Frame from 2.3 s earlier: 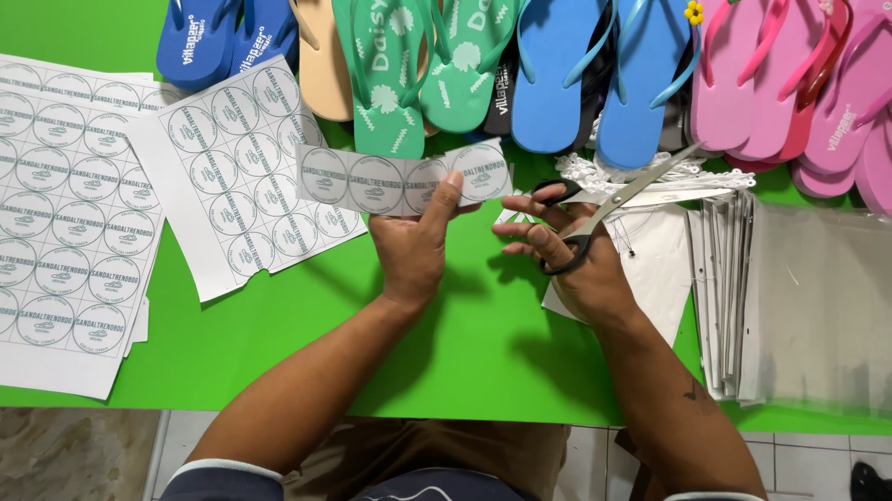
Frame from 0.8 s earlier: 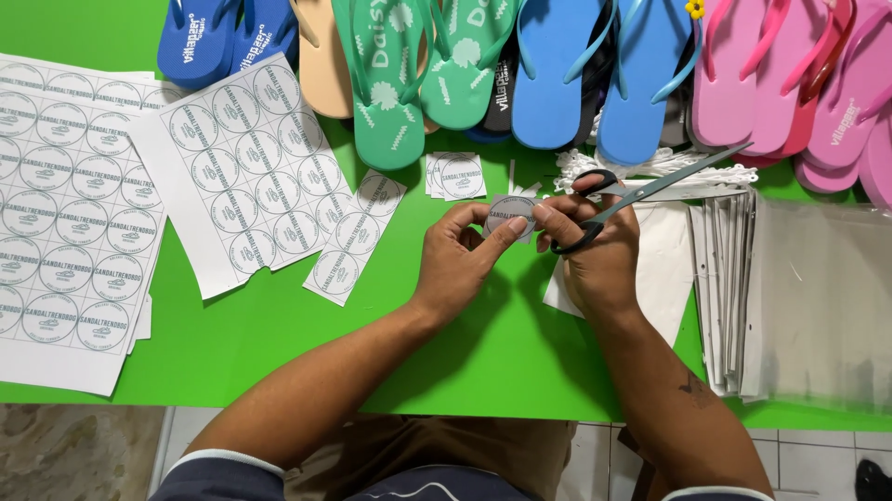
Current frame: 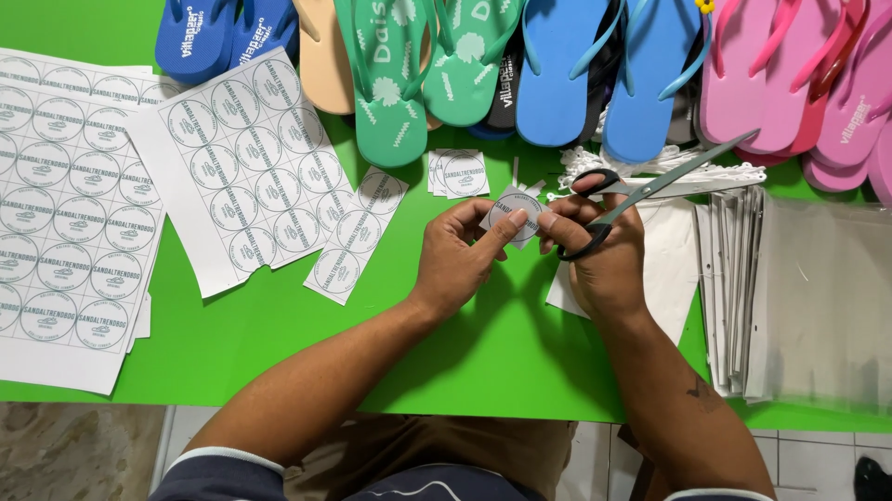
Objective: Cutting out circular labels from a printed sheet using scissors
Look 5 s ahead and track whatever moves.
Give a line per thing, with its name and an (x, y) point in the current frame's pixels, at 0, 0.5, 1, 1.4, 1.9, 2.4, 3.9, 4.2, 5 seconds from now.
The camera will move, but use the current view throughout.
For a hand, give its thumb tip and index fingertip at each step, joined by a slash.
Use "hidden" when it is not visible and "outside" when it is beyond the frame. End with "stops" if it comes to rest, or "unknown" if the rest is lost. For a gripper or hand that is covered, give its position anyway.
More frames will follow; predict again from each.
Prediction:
black-handled scissors: (627, 202) (618, 201) (521, 228) (515, 232) stops
single round printed label: (513, 217) (504, 222) (478, 192) (482, 195) (483, 196) (480, 197) (472, 193) stops
left hand: (522, 214)/(515, 222) (516, 208)/(510, 217) (487, 176)/(479, 189) (488, 179)/(482, 192) (493, 180)/(485, 193) (491, 179)/(482, 193) (483, 178)/(473, 188) (487, 176)/(475, 185) (495, 179)/(480, 185)
right hand: (545, 212)/(577, 189) (541, 213)/(564, 192) (496, 258)/(497, 278) (492, 270)/(501, 289) (491, 270)/(505, 291) (491, 267)/(508, 292) (493, 274)/(515, 292) (495, 274)/(519, 292) (504, 275)/(530, 295)

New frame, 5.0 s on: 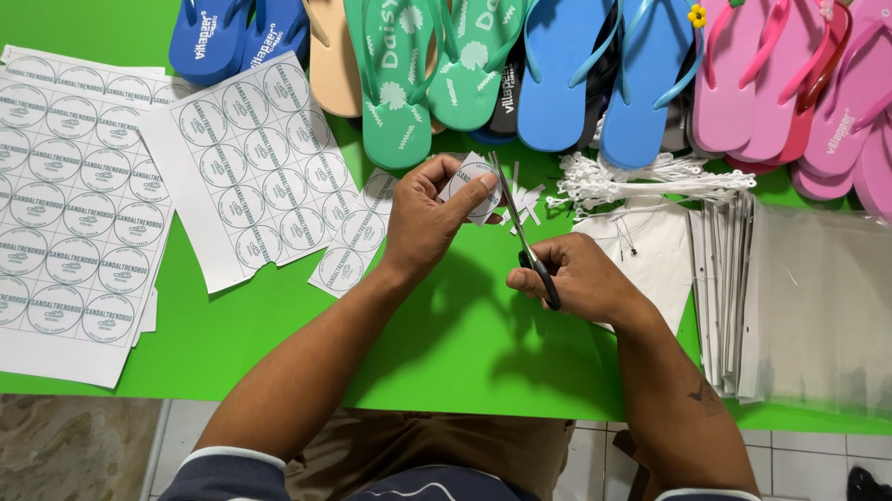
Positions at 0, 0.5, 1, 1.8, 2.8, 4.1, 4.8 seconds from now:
black-handled scissors: (520, 234) (524, 235) (536, 230) (577, 186) (511, 234) stops
single round printed label: (471, 188) (469, 188) (469, 185) (513, 226) (486, 188) stops
left hand: (499, 178)/(484, 183) (497, 180)/(482, 185) (492, 174)/(481, 181) (529, 233)/(520, 229) (505, 185)/(495, 196) stops
right hand: (505, 272)/(531, 293) (510, 280)/(540, 298) (514, 266)/(540, 294) (540, 214)/(577, 195) (492, 266)/(485, 290) (494, 260)/(490, 287) (492, 257)/(491, 288)

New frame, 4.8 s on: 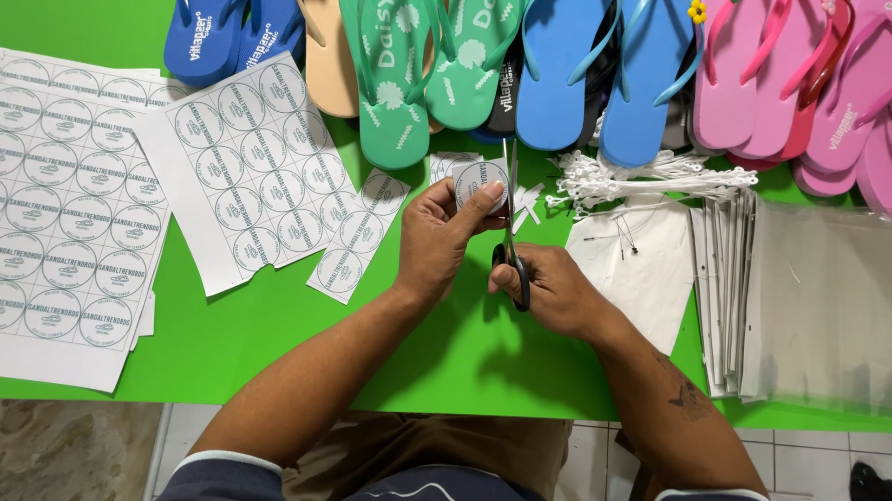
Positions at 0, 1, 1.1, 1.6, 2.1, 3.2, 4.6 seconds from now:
single round printed label: (481, 186) (480, 182) (480, 182) (479, 181) (473, 177) (467, 176) (463, 176)
left hand: (499, 184)/(492, 193) (503, 178)/(490, 188) (503, 178)/(490, 188) (500, 181)/(487, 188) (498, 175)/(487, 182) (487, 170)/(482, 177) (487, 174)/(481, 178)
right hand: (492, 258)/(491, 289) (497, 260)/(501, 289) (497, 260)/(502, 291) (503, 261)/(510, 294) (500, 264)/(511, 295) stops

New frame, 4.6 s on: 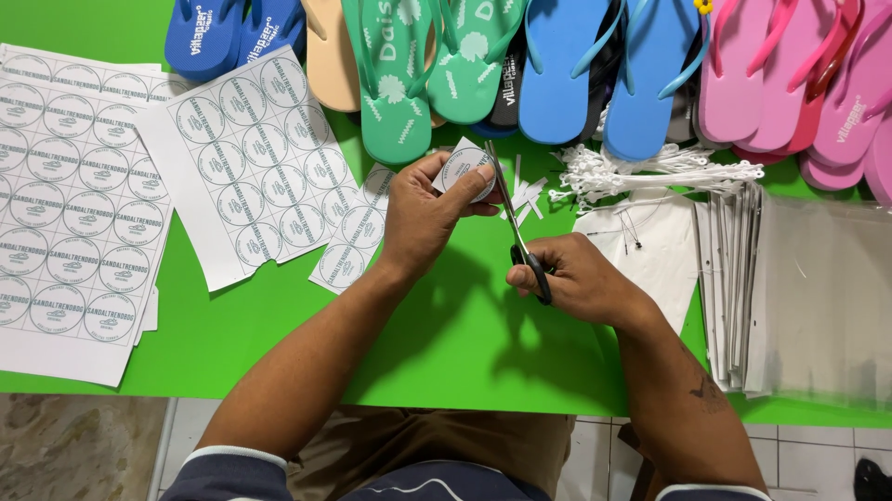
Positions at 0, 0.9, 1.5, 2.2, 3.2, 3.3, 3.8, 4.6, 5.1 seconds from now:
black-handled scissors: (516, 228) (525, 231) (626, 187) (580, 189) (527, 227) stops
single round printed label: (466, 170) (466, 173) (504, 209) (505, 204) (493, 190) (492, 191) (491, 190) (485, 189) (482, 191)
left hand: (490, 167)/(483, 172) (495, 174)/(487, 175) (522, 228)/(515, 221) (517, 204)/(507, 208) (511, 186)/(498, 191) (510, 184)/(498, 191) (509, 183)/(496, 189) (506, 187)/(492, 188) (502, 190)/(489, 190)
right hand: (503, 268)/(520, 294) (519, 274)/(542, 298) (556, 217)/(562, 197) (572, 211)/(523, 225) (509, 264)/(516, 282) (511, 263)/(518, 282) (510, 266)/(526, 285) (515, 271)/(536, 291) (521, 272)/(544, 290)

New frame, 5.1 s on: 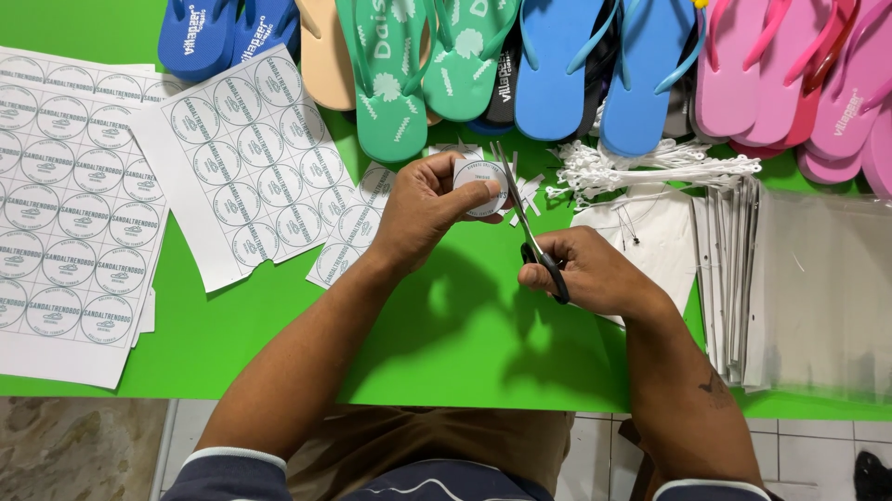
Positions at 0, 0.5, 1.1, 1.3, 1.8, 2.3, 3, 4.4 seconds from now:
black-handled scissors: (525, 227) (526, 228) (522, 232) (522, 232) (523, 232) (523, 233) (525, 232) (588, 184)
single round printed label: (479, 188) (477, 189) (478, 196) (477, 196) (477, 198) (474, 198) (472, 192) (506, 226)
left hand: (499, 187)/(486, 187) (498, 183)/(487, 183) (500, 192)/(488, 194) (500, 193)/(491, 195) (501, 197)/(491, 196) (502, 201)/(491, 197) (498, 190)/(489, 190) (512, 239)/(504, 239)
right hand: (519, 269)/(542, 287) (521, 274)/(547, 289) (512, 277)/(539, 290) (512, 276)/(539, 290) (516, 279)/(544, 292) (521, 280)/(551, 291) (523, 278)/(551, 290) (533, 209)/(558, 202)

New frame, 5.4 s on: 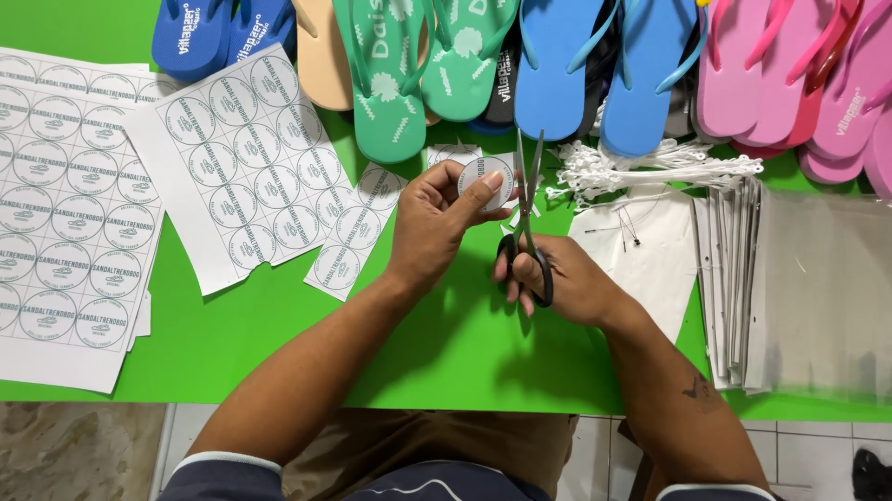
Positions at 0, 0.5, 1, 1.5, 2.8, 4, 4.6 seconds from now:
right hand: (512, 250)/(500, 275) (500, 260)/(504, 284) (498, 259)/(507, 284) (500, 260)/(514, 284) (509, 269)/(535, 292) (515, 277)/(544, 294) (519, 279)/(550, 296)

